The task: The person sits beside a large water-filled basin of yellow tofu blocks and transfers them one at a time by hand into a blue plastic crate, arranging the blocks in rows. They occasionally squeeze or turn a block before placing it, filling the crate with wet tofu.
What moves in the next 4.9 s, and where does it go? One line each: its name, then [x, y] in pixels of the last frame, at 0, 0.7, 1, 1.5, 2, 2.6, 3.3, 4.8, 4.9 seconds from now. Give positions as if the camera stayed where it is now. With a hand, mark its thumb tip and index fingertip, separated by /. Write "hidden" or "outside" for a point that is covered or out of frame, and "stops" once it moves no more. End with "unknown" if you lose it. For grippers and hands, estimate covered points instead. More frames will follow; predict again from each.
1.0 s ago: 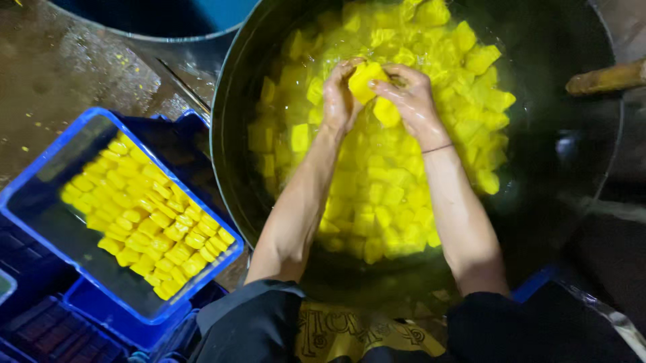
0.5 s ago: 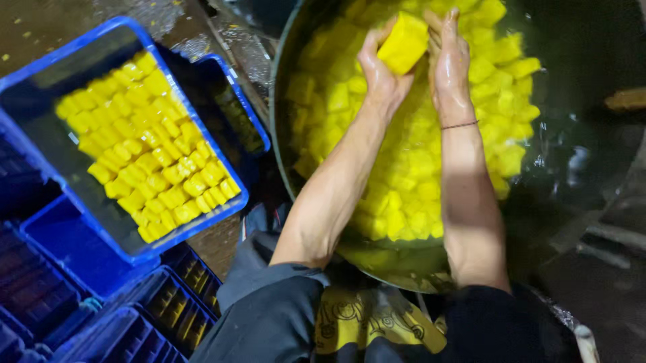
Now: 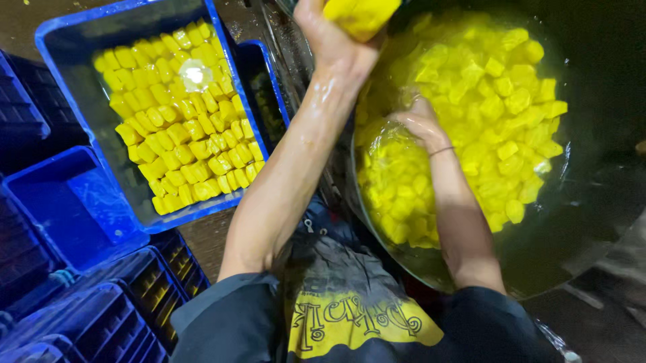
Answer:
stack of yellow tofu blocks: [391, 72] [271, 81] [194, 80] hidden hidden hidden hidden hidden hidden
yellow tofu block: hidden hidden hidden hidden hidden hidden hidden [423, 124] [419, 109]
right hand: [375, 105]/[382, 75] [264, 109]/[264, 57] [135, 73]/[138, 65] [47, 67]/[91, 55] [314, 169]/[313, 137] [419, 162]/[422, 150] [512, 76]/[518, 61] [415, 118]/[419, 110] [415, 112]/[417, 97]

